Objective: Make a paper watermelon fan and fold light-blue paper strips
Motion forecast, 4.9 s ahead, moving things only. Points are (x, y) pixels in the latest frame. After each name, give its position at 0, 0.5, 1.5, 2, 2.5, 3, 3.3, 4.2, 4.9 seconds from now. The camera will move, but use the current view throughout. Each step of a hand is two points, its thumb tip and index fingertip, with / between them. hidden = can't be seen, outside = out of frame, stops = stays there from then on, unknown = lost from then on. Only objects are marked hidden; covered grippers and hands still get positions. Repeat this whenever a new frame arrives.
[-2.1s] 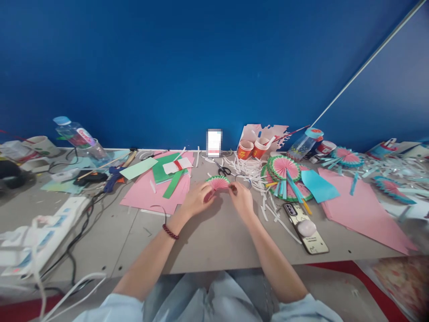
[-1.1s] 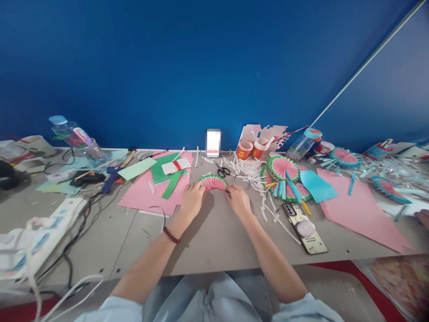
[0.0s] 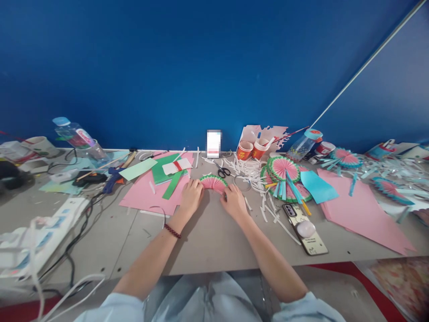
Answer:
left hand: (202, 189)/(204, 191) (206, 193)/(208, 191) (209, 194)/(210, 197) (209, 193)/(211, 194) (209, 192)/(211, 194) (210, 192)/(211, 195) (212, 193)/(213, 195) (210, 195)/(212, 196) (211, 193)/(214, 193)

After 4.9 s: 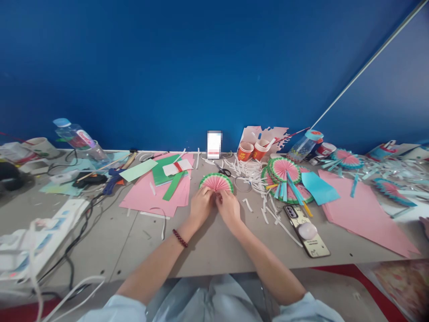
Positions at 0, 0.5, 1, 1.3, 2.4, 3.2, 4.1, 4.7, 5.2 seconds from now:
left hand: (211, 194)/(215, 194) (210, 194)/(215, 189) (205, 193)/(208, 190) (203, 190)/(205, 188) (214, 197)/(214, 198) (205, 194)/(208, 197) (197, 183)/(202, 183) (200, 184)/(203, 182) (204, 184)/(205, 179)
right hand: (220, 197)/(216, 195) (220, 197)/(216, 193) (223, 197)/(220, 195) (225, 196)/(225, 194) (221, 198)/(217, 199) (225, 195)/(218, 192) (231, 185)/(231, 181) stops

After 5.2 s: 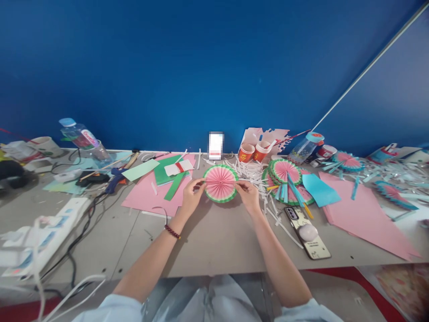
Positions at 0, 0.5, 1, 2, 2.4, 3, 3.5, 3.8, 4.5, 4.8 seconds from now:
pink and green pleated watermelon fan: (221, 183) (200, 169) (202, 167) (220, 182) stops
green paper strip: (174, 187) (174, 187) (174, 187) (174, 187) (174, 187) (174, 187) (174, 181) (168, 179) (181, 179) (179, 175)
left hand: (205, 184)/(206, 180) (187, 175)/(186, 175) (186, 175)/(185, 176) (167, 182)/(167, 179) (169, 183)/(169, 185) (171, 181)/(170, 185) (166, 174)/(168, 174) (163, 167)/(165, 168) (166, 169)/(170, 170) (163, 164)/(168, 160)
right hand: (235, 185)/(234, 184) (236, 183)/(240, 174) (240, 181)/(243, 175) (232, 189)/(230, 183) (230, 190)/(225, 186) (225, 192)/(220, 191) (225, 193)/(219, 191) stops

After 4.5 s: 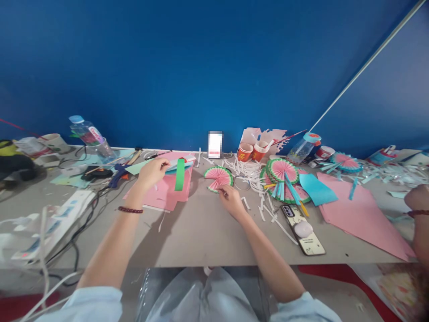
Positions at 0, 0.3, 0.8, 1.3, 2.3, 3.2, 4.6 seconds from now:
green-topped stack of colored paper: (172, 165) (173, 163) (173, 162) (173, 174) (171, 174) (176, 177) (176, 175)
light-blue paper sheet: hidden hidden hidden hidden hidden (184, 192) (234, 176)
green paper strip: (180, 174) (178, 170) (189, 158) (189, 196) (189, 196) (189, 196) (166, 179)
left hand: (167, 166)/(170, 167) (163, 161)/(169, 157) (166, 159)/(174, 156) (174, 180)/(180, 178) (177, 184)/(177, 177) (181, 195)/(186, 181) (168, 181)/(169, 172)
right hand: (221, 191)/(216, 191) (221, 192)/(216, 190) (221, 192)/(216, 190) (204, 196)/(198, 188) (192, 171)/(187, 174) (192, 188)/(190, 191) (246, 181)/(248, 180)

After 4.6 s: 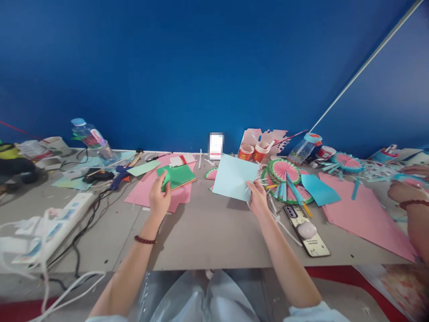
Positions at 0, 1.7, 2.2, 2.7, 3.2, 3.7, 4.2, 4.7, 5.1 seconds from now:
light-blue paper sheet: (235, 177) (207, 225) (212, 223) (214, 224) (212, 207) (212, 216) stops
left hand: (169, 183)/(170, 173) (211, 198)/(221, 209) (218, 206)/(226, 202) unknown
right hand: (248, 182)/(249, 181) (226, 209)/(221, 207) (220, 210)/(218, 206) (222, 204)/(220, 199) (226, 194)/(226, 197) (222, 198)/(225, 200) (222, 200)/(224, 200) (225, 201)/(222, 195) (225, 202)/(221, 197)

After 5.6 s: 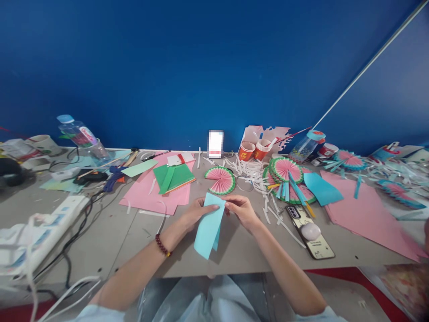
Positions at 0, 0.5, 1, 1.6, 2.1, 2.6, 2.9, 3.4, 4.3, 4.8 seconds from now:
light-blue paper sheet: (209, 225) (207, 225) (208, 225) (208, 225) (209, 225) (209, 223) (212, 221) (218, 216) (213, 224) (214, 229)
left hand: (219, 207)/(220, 206) (219, 204)/(217, 204) (219, 205)/(217, 205) (218, 206)/(218, 206) (219, 206)/(218, 206) (221, 205)/(217, 206) (213, 196)/(213, 205) (212, 194)/(215, 198) (210, 197)/(204, 206) (210, 196)/(205, 205)
right hand: (225, 204)/(222, 200) (223, 206)/(221, 200) (224, 205)/(222, 200) (224, 204)/(223, 200) (225, 203)/(222, 199) (223, 202)/(226, 210) (227, 198)/(228, 206) (232, 196)/(234, 203) (228, 199)/(229, 207) (226, 200)/(227, 208)

